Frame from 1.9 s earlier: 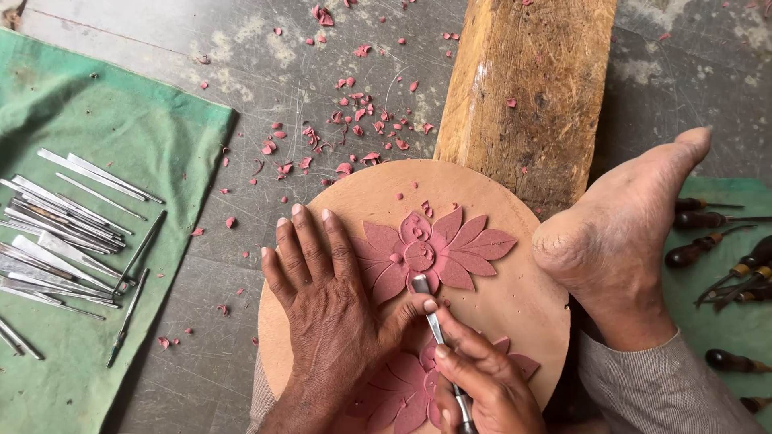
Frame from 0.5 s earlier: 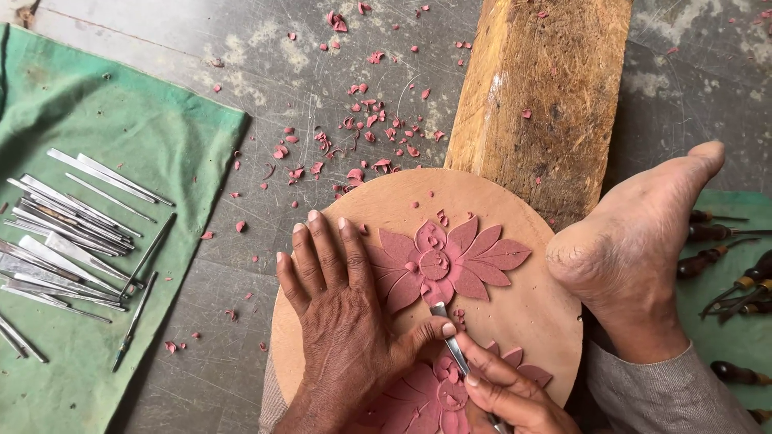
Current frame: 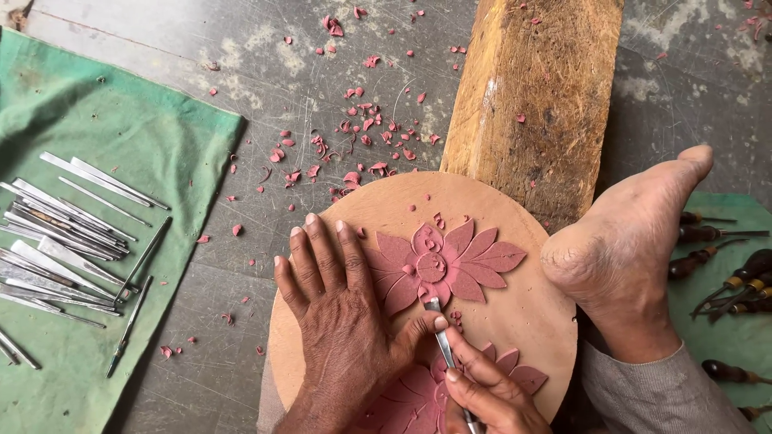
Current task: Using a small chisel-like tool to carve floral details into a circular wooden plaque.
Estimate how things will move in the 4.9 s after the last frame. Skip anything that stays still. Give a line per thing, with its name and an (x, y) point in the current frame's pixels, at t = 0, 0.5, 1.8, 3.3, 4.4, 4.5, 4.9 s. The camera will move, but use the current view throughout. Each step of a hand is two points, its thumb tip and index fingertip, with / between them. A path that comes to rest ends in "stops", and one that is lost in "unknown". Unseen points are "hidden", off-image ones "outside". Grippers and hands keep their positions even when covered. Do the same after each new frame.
small metal carving chisel: (450, 362) (463, 364) (449, 355) (462, 356) (450, 351) (442, 347) (443, 347)
left hand: (446, 315)/(334, 229) (453, 324)/(334, 226) (439, 304)/(330, 221) (437, 317)/(328, 220) (430, 304)/(330, 220) stops
right hand: (463, 392)/(440, 349) (476, 386)/(458, 354) (456, 380)/(436, 331) (484, 379)/(454, 336) (458, 374)/(438, 326) (448, 374)/(434, 331) (454, 364)/(443, 321)

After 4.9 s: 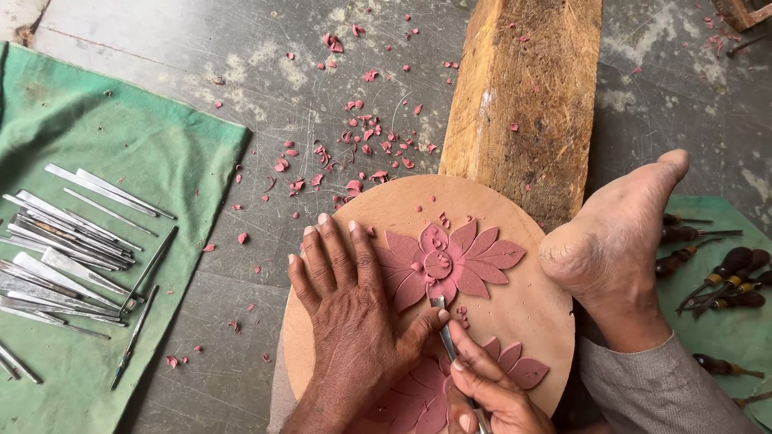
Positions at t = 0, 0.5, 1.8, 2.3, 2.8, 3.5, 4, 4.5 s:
small metal carving chisel: (452, 356) (447, 342) hidden hidden (439, 362) (437, 367) (440, 365) (443, 358)
left hand: (445, 306)/(349, 227) (438, 289)/(349, 224) (469, 332)/(356, 217) (463, 326)/(358, 214) (459, 314)/(359, 216) (462, 322)/(365, 215) (460, 316)/(363, 219) (461, 312)/(362, 218)
right hand: (465, 372)/(451, 330) (451, 349)/(442, 313) unknown

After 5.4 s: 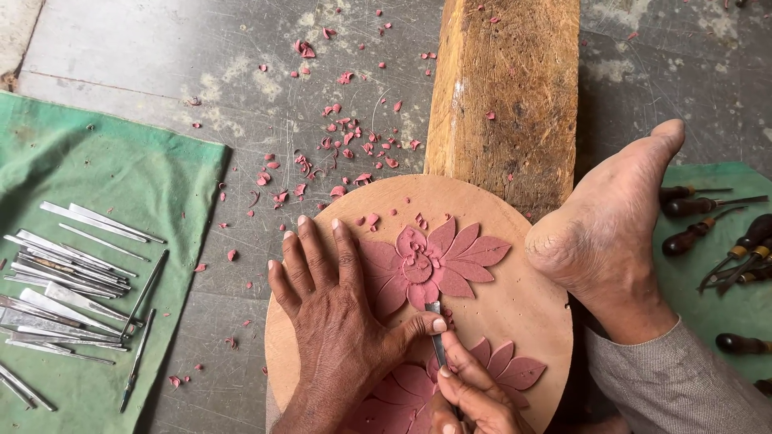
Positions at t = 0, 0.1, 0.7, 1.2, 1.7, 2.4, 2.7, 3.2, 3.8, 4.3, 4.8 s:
small metal carving chisel: (443, 363) (443, 355) (445, 359) (444, 341) (455, 353) (460, 349) (461, 342) (482, 355) (450, 365) (454, 357) (456, 356)
left hand: (444, 314)/(332, 225) (441, 311)/(332, 225) (441, 312)/(331, 222) (435, 303)/(329, 224) (442, 311)/(330, 226) (440, 308)/(328, 229) (437, 301)/(329, 232) (420, 298)/(329, 229) (440, 318)/(325, 229) stops
right hand: (450, 383)/(433, 340) (452, 371)/(435, 329) (449, 384)/(431, 338) (461, 360)/(437, 320) (471, 388)/(451, 346) (477, 376)/(452, 339) (467, 362)/(443, 323) (494, 393)/(479, 338) (452, 394)/(438, 347) (466, 388)/(444, 343) (464, 388)/(451, 341)

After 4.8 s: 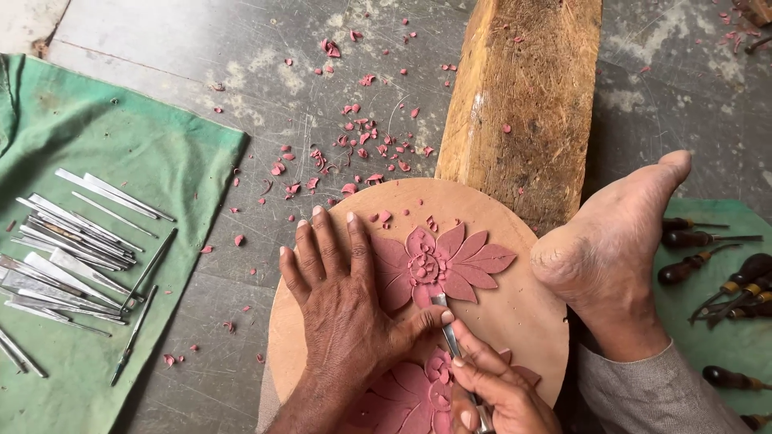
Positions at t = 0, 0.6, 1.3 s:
right hand: (463, 386)/(453, 340) (465, 351)/(451, 314) (465, 349)/(451, 314)

